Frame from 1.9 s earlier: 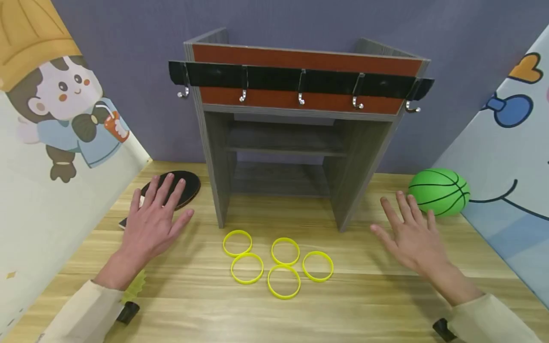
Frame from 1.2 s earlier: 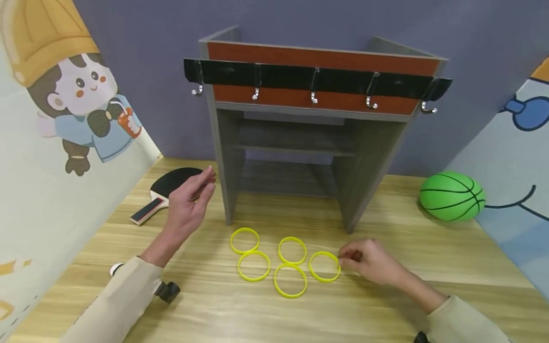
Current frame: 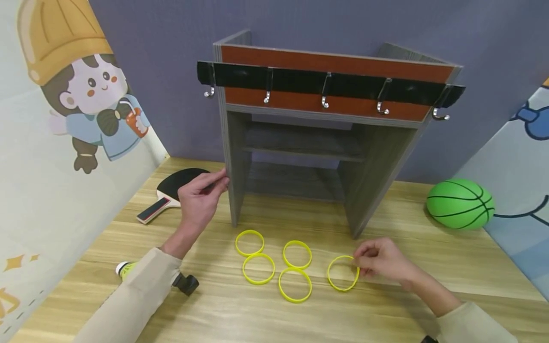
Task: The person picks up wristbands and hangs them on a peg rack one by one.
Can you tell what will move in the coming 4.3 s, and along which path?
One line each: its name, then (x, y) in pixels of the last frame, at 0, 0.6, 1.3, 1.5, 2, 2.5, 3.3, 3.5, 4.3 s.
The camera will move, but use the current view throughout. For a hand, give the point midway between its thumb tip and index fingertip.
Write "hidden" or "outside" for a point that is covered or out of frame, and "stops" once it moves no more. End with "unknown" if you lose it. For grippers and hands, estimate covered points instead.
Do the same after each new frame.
yellow wristband: (343, 273) (342, 225) (321, 181) (313, 169) (293, 146) (257, 126) (221, 96) (226, 97) (225, 105)
right hand: (359, 264) (365, 228) (346, 187) (336, 175) (317, 154) (283, 134) (248, 108) (250, 110) (254, 122)

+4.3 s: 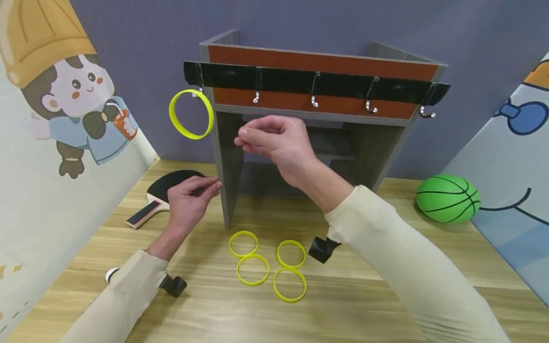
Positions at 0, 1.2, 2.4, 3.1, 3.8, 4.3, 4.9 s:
yellow wristband: (290, 284) (290, 284) (297, 283) (301, 285) (306, 288) (314, 280) (328, 249)
right hand: (242, 129) (301, 227) (308, 283) (311, 283) (317, 282) (327, 274) (342, 245)

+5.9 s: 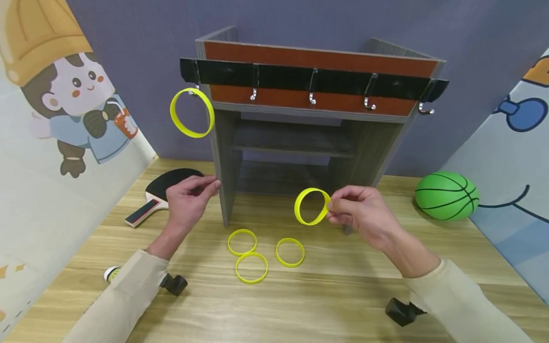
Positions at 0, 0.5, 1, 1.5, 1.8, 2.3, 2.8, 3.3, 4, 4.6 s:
yellow wristband: (312, 207) (304, 182) (284, 162) (270, 138) (258, 126) (252, 114) (251, 116) (253, 117) stops
right hand: (333, 205) (325, 183) (305, 161) (290, 137) (281, 127) (275, 118) (274, 122) (274, 125) (277, 156) (285, 217)

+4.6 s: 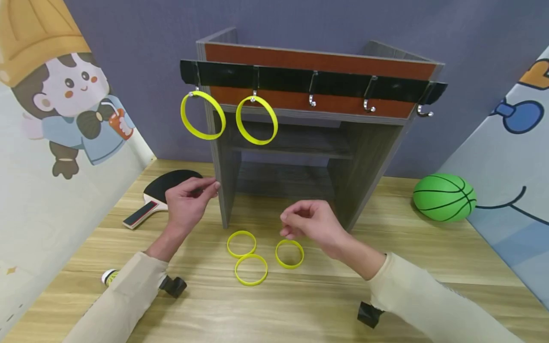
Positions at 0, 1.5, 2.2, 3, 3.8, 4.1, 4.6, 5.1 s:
yellow wristband: (290, 253) (290, 254) (296, 258) (302, 245) (308, 215) (312, 203) (314, 179) (317, 151)
right hand: (284, 220) (304, 254) (311, 254) (319, 242) (325, 214) (329, 203) (331, 180) (333, 153)

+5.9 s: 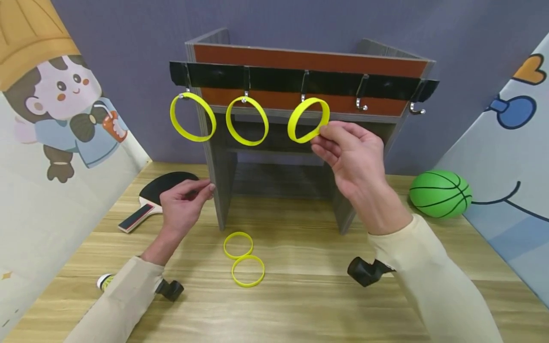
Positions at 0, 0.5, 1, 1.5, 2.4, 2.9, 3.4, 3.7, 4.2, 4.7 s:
yellow wristband: (309, 120) (310, 128) (296, 119) (291, 123) (301, 125) stops
right hand: (325, 122) (322, 117) (318, 114) (314, 123) (304, 171) (279, 210) (269, 241) (262, 260) (262, 269) (261, 272)

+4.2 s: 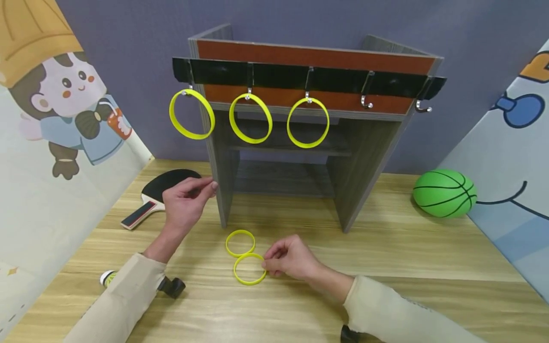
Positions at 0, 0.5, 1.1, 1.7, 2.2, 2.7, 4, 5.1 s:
yellow wristband: (250, 269) (250, 269) (255, 270) (263, 281) (272, 283) (282, 270) (327, 195) (364, 129)
right hand: (265, 267) (264, 270) (268, 271) (278, 274) (284, 271) (296, 260) (348, 189) (384, 133)

